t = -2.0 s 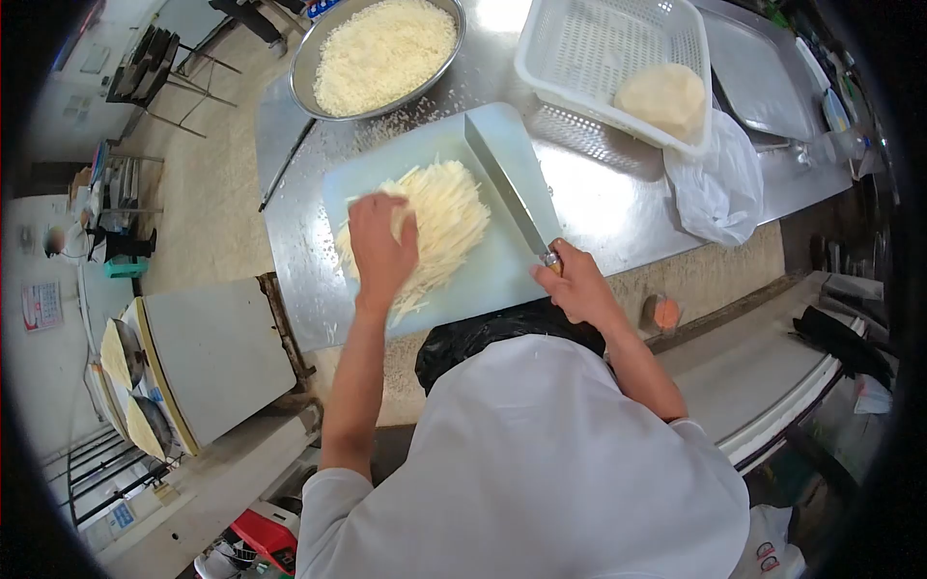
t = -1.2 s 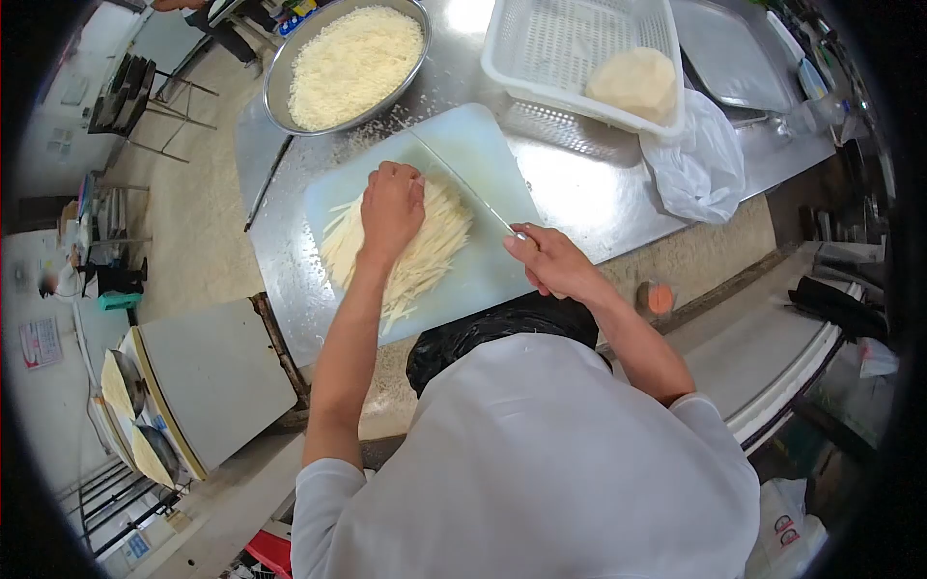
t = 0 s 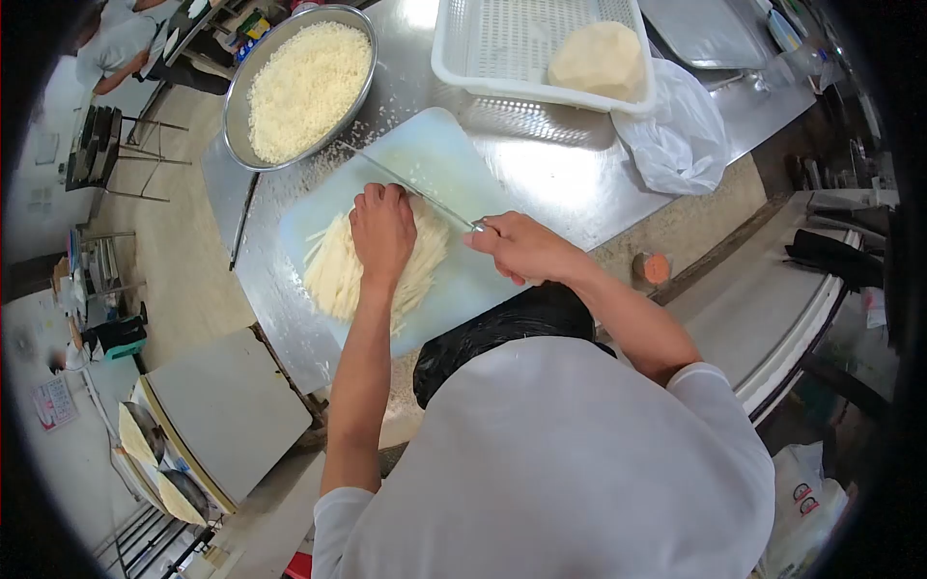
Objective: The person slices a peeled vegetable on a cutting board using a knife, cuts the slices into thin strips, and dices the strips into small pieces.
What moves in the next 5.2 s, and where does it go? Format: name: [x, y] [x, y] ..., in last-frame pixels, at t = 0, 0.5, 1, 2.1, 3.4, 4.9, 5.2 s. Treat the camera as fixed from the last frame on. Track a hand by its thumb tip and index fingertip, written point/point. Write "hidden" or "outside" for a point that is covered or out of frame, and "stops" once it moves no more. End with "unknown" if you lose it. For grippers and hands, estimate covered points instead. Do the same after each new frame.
kitchen knife with wooden handle: [430, 200] [425, 199] [427, 206] [443, 219] [437, 235] [422, 211] [425, 213]
left hand: [399, 199]/[396, 191] [400, 201]/[397, 193] [402, 204]/[397, 196] [419, 223]/[414, 210] [418, 221]/[416, 212] [390, 207]/[389, 199] [389, 209]/[387, 201]
right hand: [467, 237]/[485, 255] [464, 235]/[486, 253] [456, 240]/[473, 258] [463, 259]/[471, 276] [455, 285]/[453, 278] [457, 249]/[477, 268] [456, 247]/[478, 263]

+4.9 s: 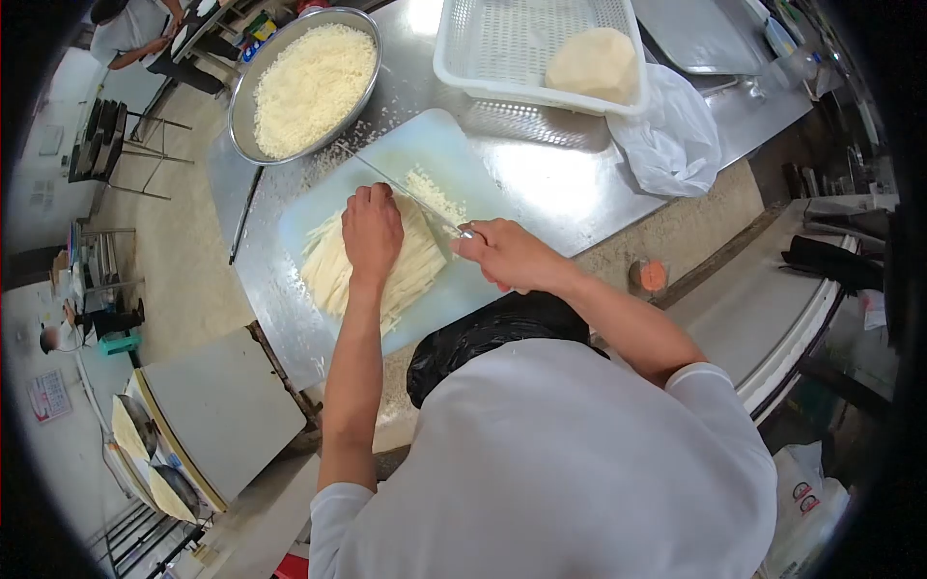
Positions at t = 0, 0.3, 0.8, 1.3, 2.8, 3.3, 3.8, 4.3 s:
kitchen knife with wooden handle: [420, 204] [423, 205] [420, 209] [424, 218] [404, 204] [412, 211] [429, 238] [437, 253]
left hand: [389, 203]/[388, 195] [388, 205]/[387, 197] [405, 220]/[401, 208] [406, 221]/[399, 210] [381, 214]/[377, 207] [402, 228]/[396, 219] stops
right hand: [453, 242]/[473, 262] [452, 239]/[473, 256] [448, 254]/[462, 275] [446, 250]/[454, 264] [433, 229]/[461, 247] [440, 243]/[459, 259] [448, 279]/[455, 296] [452, 296]/[456, 313]

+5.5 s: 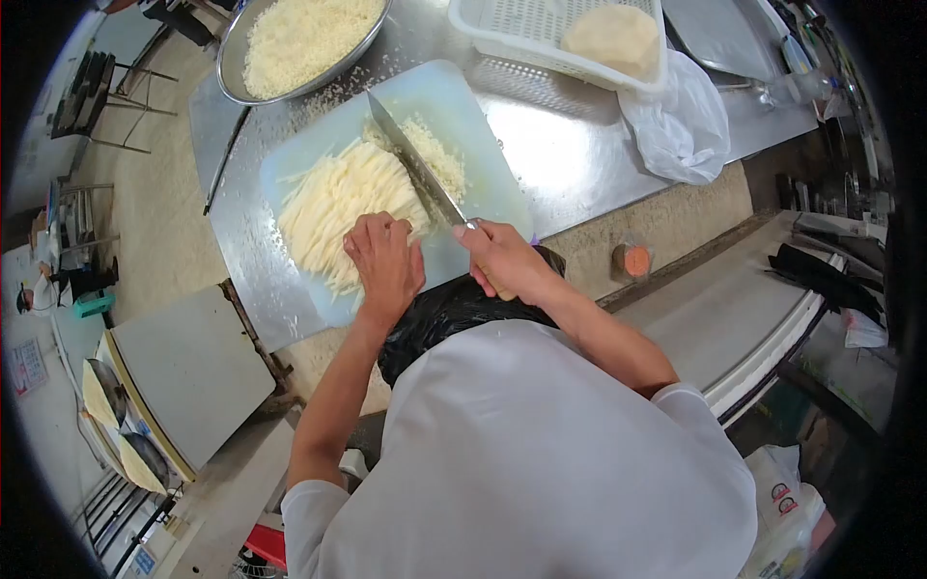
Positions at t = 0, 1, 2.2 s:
kitchen knife with wooden handle: [437, 193] [425, 203] [421, 210]
left hand: [415, 244]/[409, 229] [406, 201]/[407, 190] [402, 208]/[405, 194]
right hand: [455, 225]/[458, 247] [432, 244]/[431, 241] [426, 254]/[427, 245]

